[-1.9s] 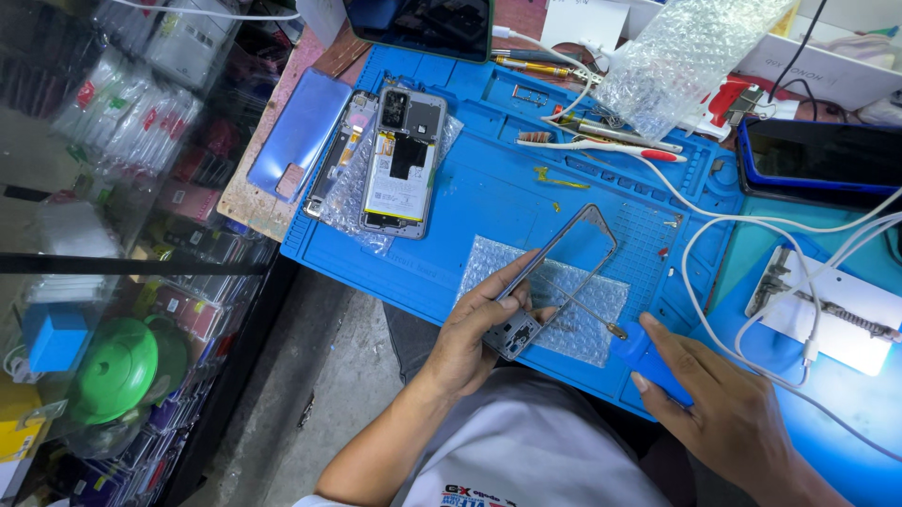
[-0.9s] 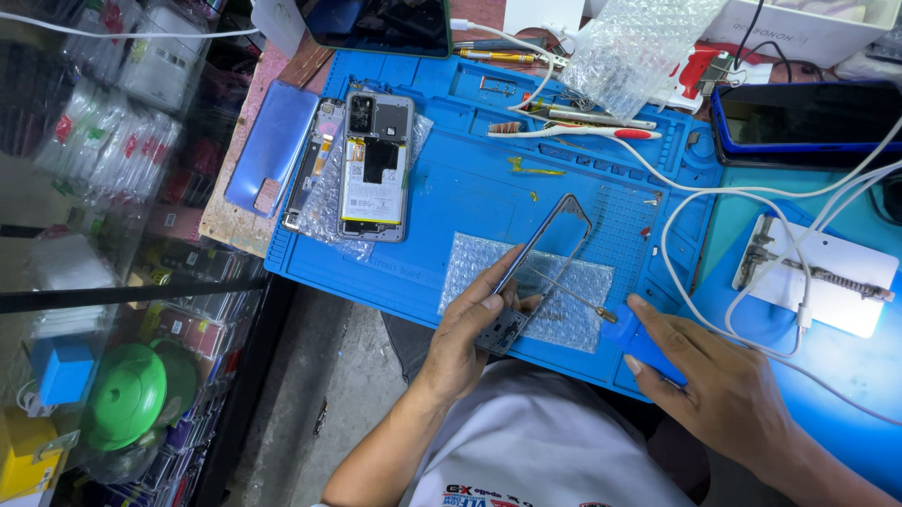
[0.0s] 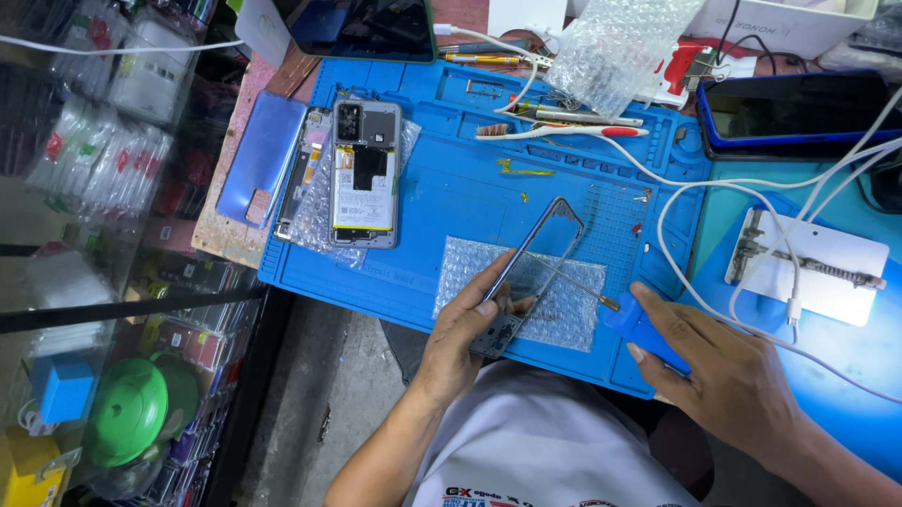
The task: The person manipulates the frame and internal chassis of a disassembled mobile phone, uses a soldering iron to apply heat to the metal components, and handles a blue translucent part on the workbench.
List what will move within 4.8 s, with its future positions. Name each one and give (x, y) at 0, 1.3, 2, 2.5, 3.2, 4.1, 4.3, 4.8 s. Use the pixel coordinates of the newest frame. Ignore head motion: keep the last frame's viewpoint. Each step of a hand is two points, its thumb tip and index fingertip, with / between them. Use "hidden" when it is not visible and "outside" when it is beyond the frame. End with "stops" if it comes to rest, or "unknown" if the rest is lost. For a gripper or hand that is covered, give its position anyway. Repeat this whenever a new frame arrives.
gray phone midframe: (527, 277) (528, 284) (528, 283) (531, 287) (529, 289) (562, 309) (562, 302) (506, 307)
blue-handled soldering tool: (644, 331) (642, 316) (639, 321) (647, 313) (652, 312) (643, 299) (637, 290) (644, 285)
left hand: (490, 312)/(509, 260) (476, 301)/(507, 255) (478, 302)/(509, 255) (479, 306)/(510, 259) (477, 308)/(507, 258) (511, 321)/(547, 269) (511, 316)/(558, 249) (479, 273)/(508, 203)
right hand: (630, 359)/(638, 288) (627, 341)/(636, 272) (626, 344)/(629, 276) (632, 338)/(643, 270) (638, 336)/(652, 266) (656, 296)/(622, 254) (645, 295)/(613, 248) (629, 311)/(633, 238)

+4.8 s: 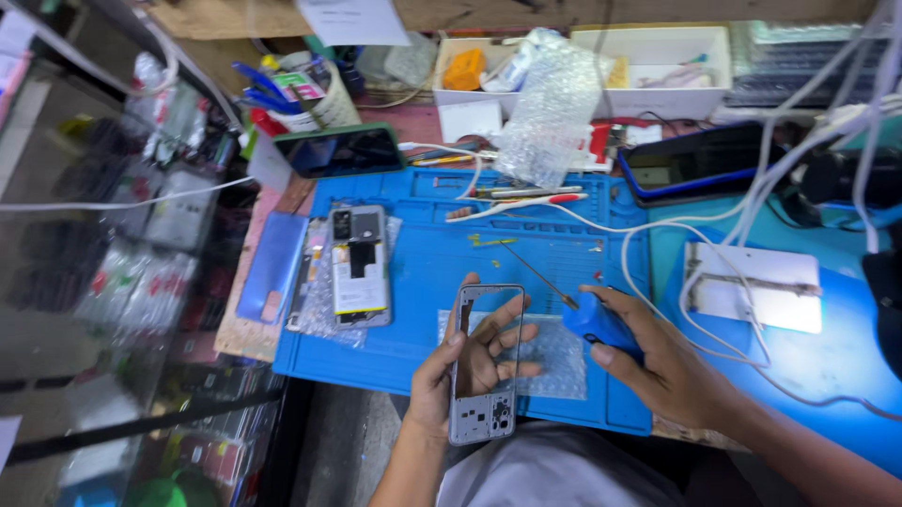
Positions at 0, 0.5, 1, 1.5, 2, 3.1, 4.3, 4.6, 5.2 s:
gray phone midframe: (486, 362) (499, 371) (502, 375) (505, 386) (504, 394) (502, 391) (500, 394) (495, 389) (502, 381)
blue-handled soldering tool: (600, 325) (601, 352) (604, 352) (617, 353) (621, 363) (624, 366) (635, 367) (639, 359) (620, 382)
left hand: (456, 334)/(477, 274) (461, 332)/(493, 286) (465, 335)/(500, 291) (473, 347)/(512, 302) (472, 354)/(515, 313) (473, 354)/(516, 318) (466, 354)/(512, 320) (462, 345)/(504, 311) (478, 343)/(511, 303)
right hand: (592, 350)/(583, 287) (589, 381)/(590, 324) (593, 383)/(587, 322) (607, 384)/(602, 319) (617, 393)/(607, 331) (610, 395)/(604, 330) (624, 392)/(623, 336) (618, 382)/(623, 322) (611, 414)/(599, 336)

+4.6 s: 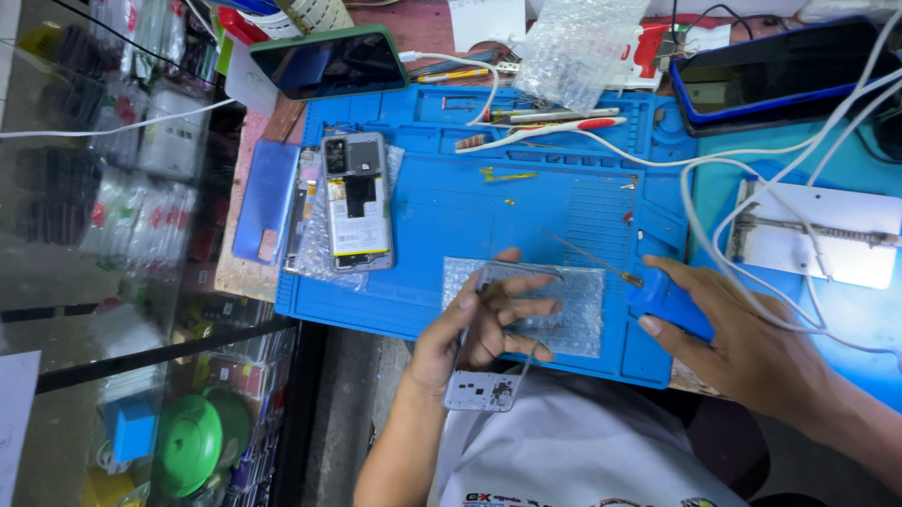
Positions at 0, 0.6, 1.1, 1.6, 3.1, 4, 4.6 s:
blue-handled soldering tool: (668, 303) (644, 329) (655, 321) (656, 320) (666, 322) (681, 328) (715, 325)
left hand: (464, 293)/(512, 249) (483, 289)/(521, 239) (482, 281)/(528, 242) (483, 279)/(534, 245) (468, 274)/(513, 235) (462, 275)/(502, 234) (446, 283)/(498, 232)
right hand: (642, 328)/(653, 260) (631, 362)/(623, 277) (641, 355)/(633, 269) (652, 357)/(635, 273) (652, 361)/(647, 273) (665, 362)/(663, 278) (699, 353)/(705, 276)

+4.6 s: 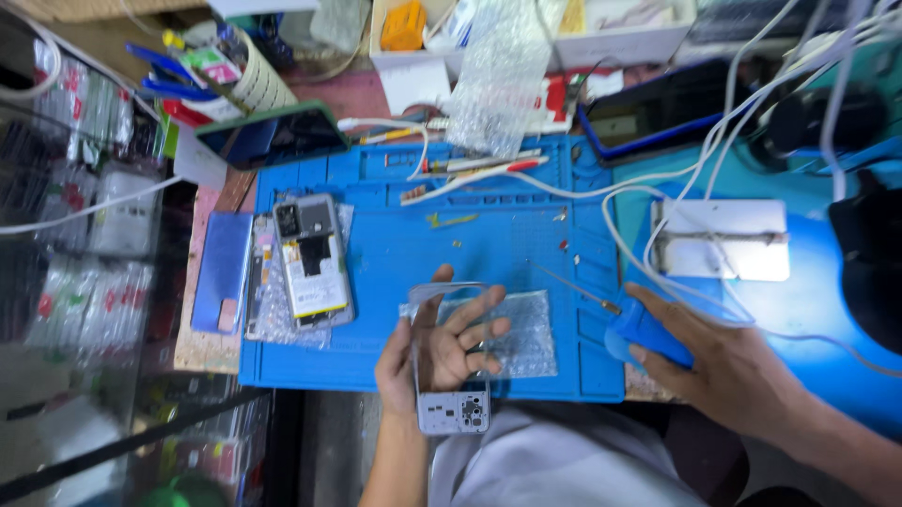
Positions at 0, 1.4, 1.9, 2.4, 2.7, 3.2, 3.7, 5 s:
gray phone midframe: (451, 358) (486, 312) (486, 312) (486, 312) (486, 312) (488, 327) (485, 340) (497, 351)
blue-handled soldering tool: (647, 334) hidden hidden (594, 293) (578, 311) (574, 309) (564, 327) (546, 355)
left hand: (404, 322)/(449, 272) outside outside outside (426, 318)/(424, 288) (401, 348)/(420, 318) (391, 350)/(403, 315) (413, 346)/(424, 319)

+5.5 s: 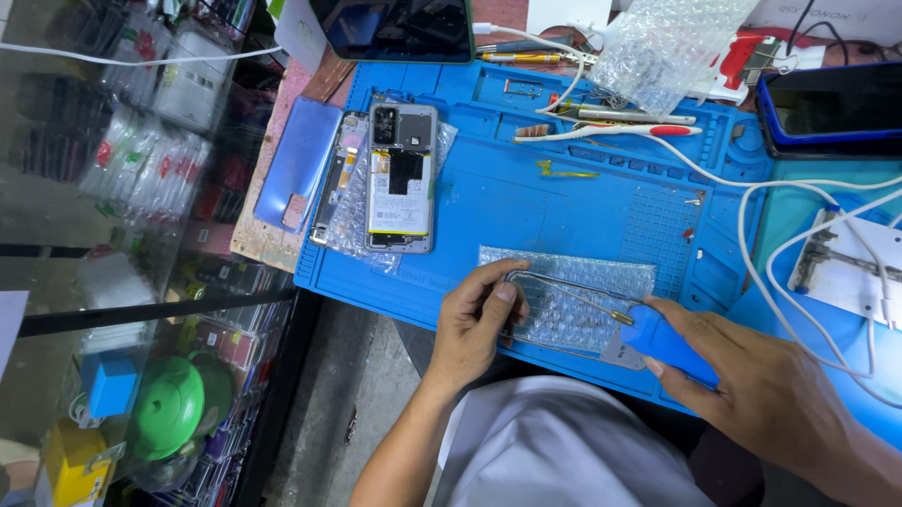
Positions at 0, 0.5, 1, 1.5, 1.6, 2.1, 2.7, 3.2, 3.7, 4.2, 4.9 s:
gray phone midframe: (575, 318) (567, 321) (560, 323) (563, 319) (562, 318) (559, 318) (556, 320) (553, 322) (546, 319) (567, 357) (571, 354)
blue-handled soldering tool: (664, 342) (666, 346) (665, 347) (666, 347) (670, 349) (681, 354) (702, 365) (723, 381) (737, 393) (754, 393) (768, 379)
left hand: (509, 288)/(525, 265) (506, 288)/(520, 275) (493, 289)/(505, 280) (492, 287)/(504, 277) (491, 285)/(503, 275) (488, 282)/(500, 274) (481, 280)/(496, 271) (478, 284)/(493, 275) (480, 287)/(490, 273) (547, 338)/(543, 304) (556, 348)/(584, 300)
right hand: (653, 376)/(652, 299) (649, 375)/(652, 298) (650, 378)/(651, 301) (663, 379)/(658, 304) (669, 380)/(665, 307) (677, 385)/(673, 310) (694, 395)/(692, 320) (707, 411)/(713, 330) (716, 418)/(727, 344) (726, 410)/(747, 340) (737, 390)/(770, 322)

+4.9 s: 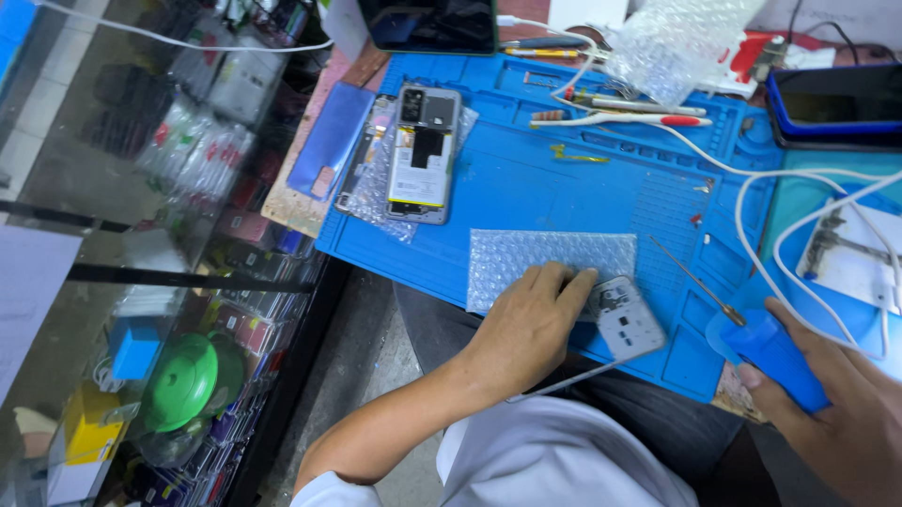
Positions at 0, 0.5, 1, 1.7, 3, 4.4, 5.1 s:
gray phone midframe: (582, 339) (585, 311) (582, 285) (579, 289) (584, 287) (580, 291) (579, 294)
blue-handled soldering tool: (774, 358) (765, 362) (696, 342) (694, 342) (694, 337) (718, 331) (732, 325)
left hand: (563, 314)/(591, 268) (556, 283)/(575, 264) (554, 265)/(574, 245) (552, 271)/(568, 248) (550, 269)/(569, 252) (554, 282)/(566, 257) (555, 288)/(567, 260)
right hand: (743, 370)/(775, 302) (702, 328)/(727, 269) (679, 369)/(680, 290) (686, 370)/(680, 294) (687, 369)/(686, 295) (698, 362)/(710, 284) (713, 354)/(731, 271)

